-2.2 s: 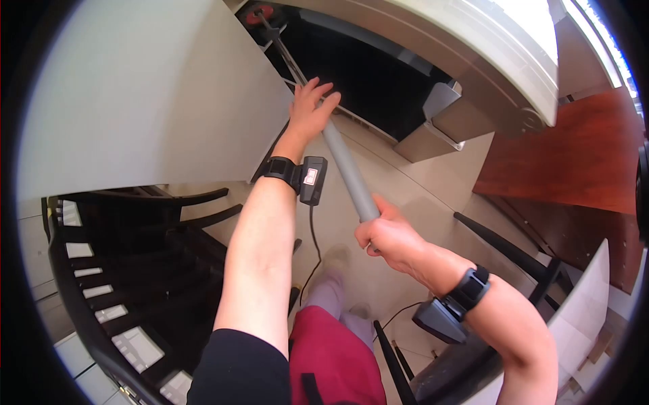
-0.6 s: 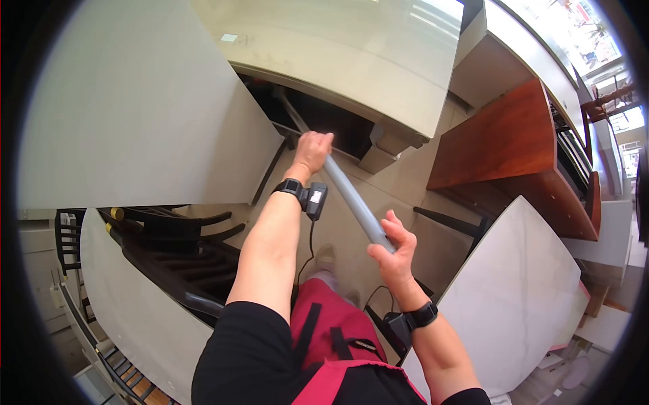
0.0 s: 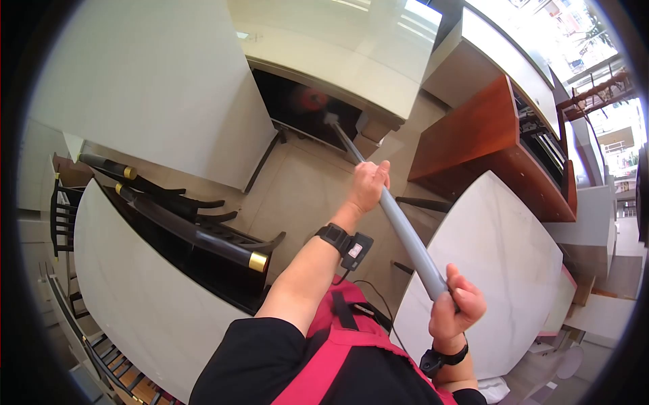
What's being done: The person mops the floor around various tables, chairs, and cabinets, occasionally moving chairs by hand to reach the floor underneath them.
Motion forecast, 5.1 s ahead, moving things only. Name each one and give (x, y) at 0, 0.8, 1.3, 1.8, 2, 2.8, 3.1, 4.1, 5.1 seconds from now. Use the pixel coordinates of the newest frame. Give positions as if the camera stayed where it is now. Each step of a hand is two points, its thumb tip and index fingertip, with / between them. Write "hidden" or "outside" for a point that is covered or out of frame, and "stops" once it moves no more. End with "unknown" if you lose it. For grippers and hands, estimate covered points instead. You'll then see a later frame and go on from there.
mop with gray handle and round red head: (353, 150) (396, 317) (335, 154) (351, 241) (365, 301) (388, 237) (382, 254) (465, 244) (505, 95)
left hand: (387, 163)/(383, 188) (459, 319)/(437, 323) (383, 164)/(380, 182) (416, 235)/(406, 249) (433, 293)/(415, 296) (427, 232)/(417, 241) (423, 243)/(409, 256) (464, 256)/(456, 258) (490, 145)/(498, 136)

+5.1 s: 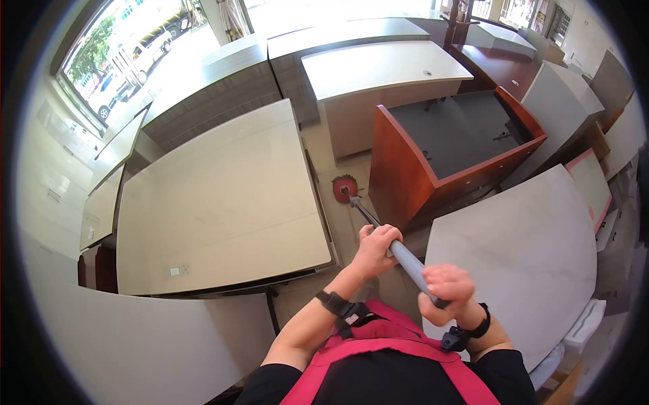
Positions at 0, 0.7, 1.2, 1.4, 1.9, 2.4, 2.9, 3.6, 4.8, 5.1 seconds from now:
mop with gray handle and round red head: (369, 218) (382, 151) (382, 130) (369, 97) (361, 65) (383, 39) (396, 48) (420, 66) (361, 45) (342, 54)
left hand: (398, 255)/(399, 242) (432, 192)/(421, 186) (395, 144)/(388, 144) (382, 102)/(380, 105) (384, 81)/(374, 83) (393, 68)/(384, 66) (404, 72)/(400, 69) (411, 83)/(415, 77) (389, 78)/(384, 75) (378, 79)/(373, 77)
right hand: (424, 293)/(429, 292) (472, 182)/(478, 141) (387, 132)/(377, 119) (381, 104)/(376, 77) (358, 37)/(353, 25) (365, 15)/(364, 10) (365, 30)/(368, 28) (391, 68)/(388, 65) (369, 18)/(369, 7) (368, 1)/outside

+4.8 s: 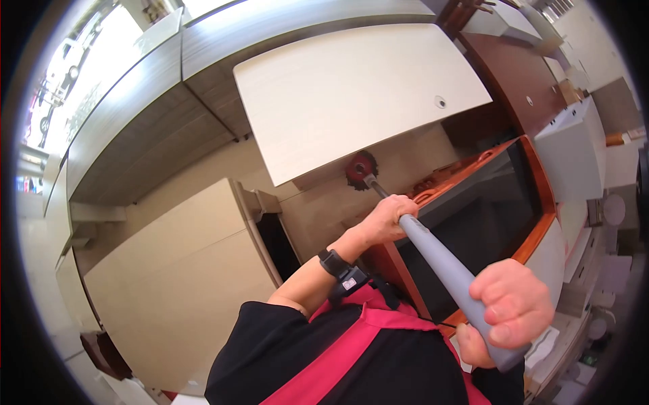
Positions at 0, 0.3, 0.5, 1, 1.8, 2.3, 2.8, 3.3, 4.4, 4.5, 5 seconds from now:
mop with gray handle and round red head: (383, 193) (339, 236) (314, 247) (313, 314) (373, 328) (379, 376) outside (383, 395) outside outside outside
left hand: (417, 230)/(408, 220) (402, 261)/(395, 254) (386, 269)/(378, 263) (378, 303)/(359, 299) (389, 334)/(393, 329) (385, 365)/(388, 360) outside (386, 383)/(390, 377) outside outside outside
right hand: (469, 325)/(496, 333) (506, 362)/(563, 332) (502, 386)/(531, 382) outside (435, 396)/(444, 382) outside outside outside outside outside outside

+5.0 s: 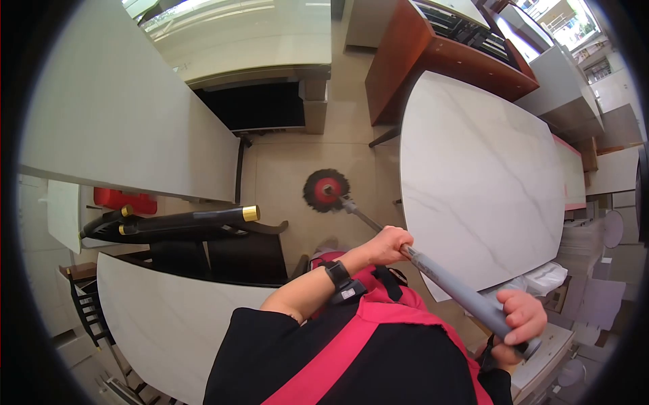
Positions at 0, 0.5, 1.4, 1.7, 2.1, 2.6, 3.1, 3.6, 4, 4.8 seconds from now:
mop with gray handle and round red head: (370, 223) (397, 314) (478, 371) (484, 354) (486, 372) (504, 352) (522, 313) (504, 357) (488, 374) (520, 350)
left hand: (408, 254)/(406, 247) (422, 315)/(417, 311) (457, 382)/(459, 377) (461, 360)/(462, 361) (457, 376)/(459, 375) (478, 359)/(479, 359) (496, 315)/(498, 315) (475, 367)/(478, 363) (459, 380)/(462, 377) (494, 354)/(496, 354)
right hand: (495, 343)/(512, 337) (487, 392)/(501, 392) outside outside outside outside (507, 366)/(505, 364) outside outside (499, 395)/(505, 395)

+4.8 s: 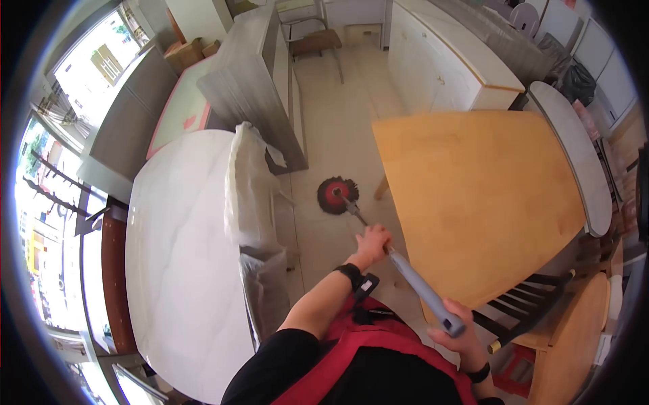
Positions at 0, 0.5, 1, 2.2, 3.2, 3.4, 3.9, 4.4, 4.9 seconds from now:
mop with gray handle and round red head: (365, 223) (328, 154) (322, 98) (322, 31) (350, 52) (359, 47) (356, 25) (359, 15) (362, 3)
left hand: (385, 251)/(388, 243) (356, 199)/(359, 187) (344, 133)/(345, 124) (334, 43)/(336, 40) (363, 69)/(368, 67) (368, 66)/(374, 65) (368, 41)/(368, 39) (371, 26)/(372, 25) (374, 19)/(375, 17)
right hand: (432, 330)/(444, 305) (359, 227)/(369, 205) (343, 131)/(348, 113) (344, 36)/(347, 38) (377, 51)/(383, 56) (377, 41)/(381, 44) (375, 23)/(378, 25) (379, 10)/(381, 12) outside

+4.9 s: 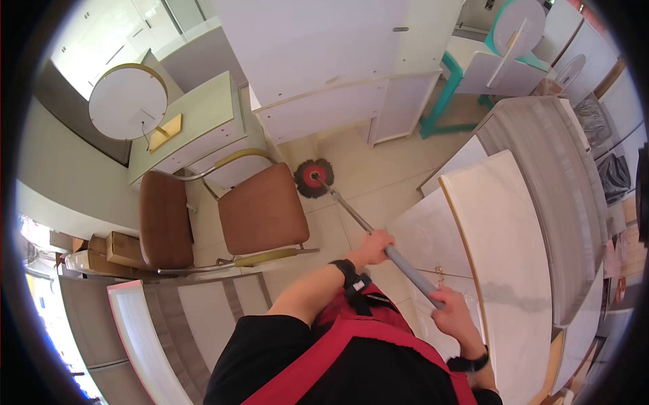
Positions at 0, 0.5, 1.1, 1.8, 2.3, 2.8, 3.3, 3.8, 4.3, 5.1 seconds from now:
mop with gray handle and round red head: (357, 217) (370, 173) (387, 270) (280, 289) (189, 342) (179, 339) (184, 342) (185, 361) (175, 380) (262, 386)
brown padded armchair with metal frame: (253, 213) (253, 213) (253, 213) (253, 213) (253, 213) (248, 219) (286, 209) (271, 238) (289, 224) (249, 295)
left hand: (388, 256)/(391, 247) (386, 211)/(389, 200) (437, 307)/(434, 297) (300, 280)/(293, 277) (162, 301)/(165, 312) (149, 360)/(156, 367) (156, 365)/(162, 371) (160, 353)/(163, 360) (172, 369)/(173, 375) (310, 371)/(305, 362)
right hand: (438, 309)/(432, 295) (416, 259)/(409, 246) (528, 369)/(545, 347) (270, 232)/(250, 215) (180, 277)/(182, 269) (260, 259)/(254, 244) (342, 225)/(337, 222) (264, 320)/(254, 298) (310, 282)/(301, 260) outside

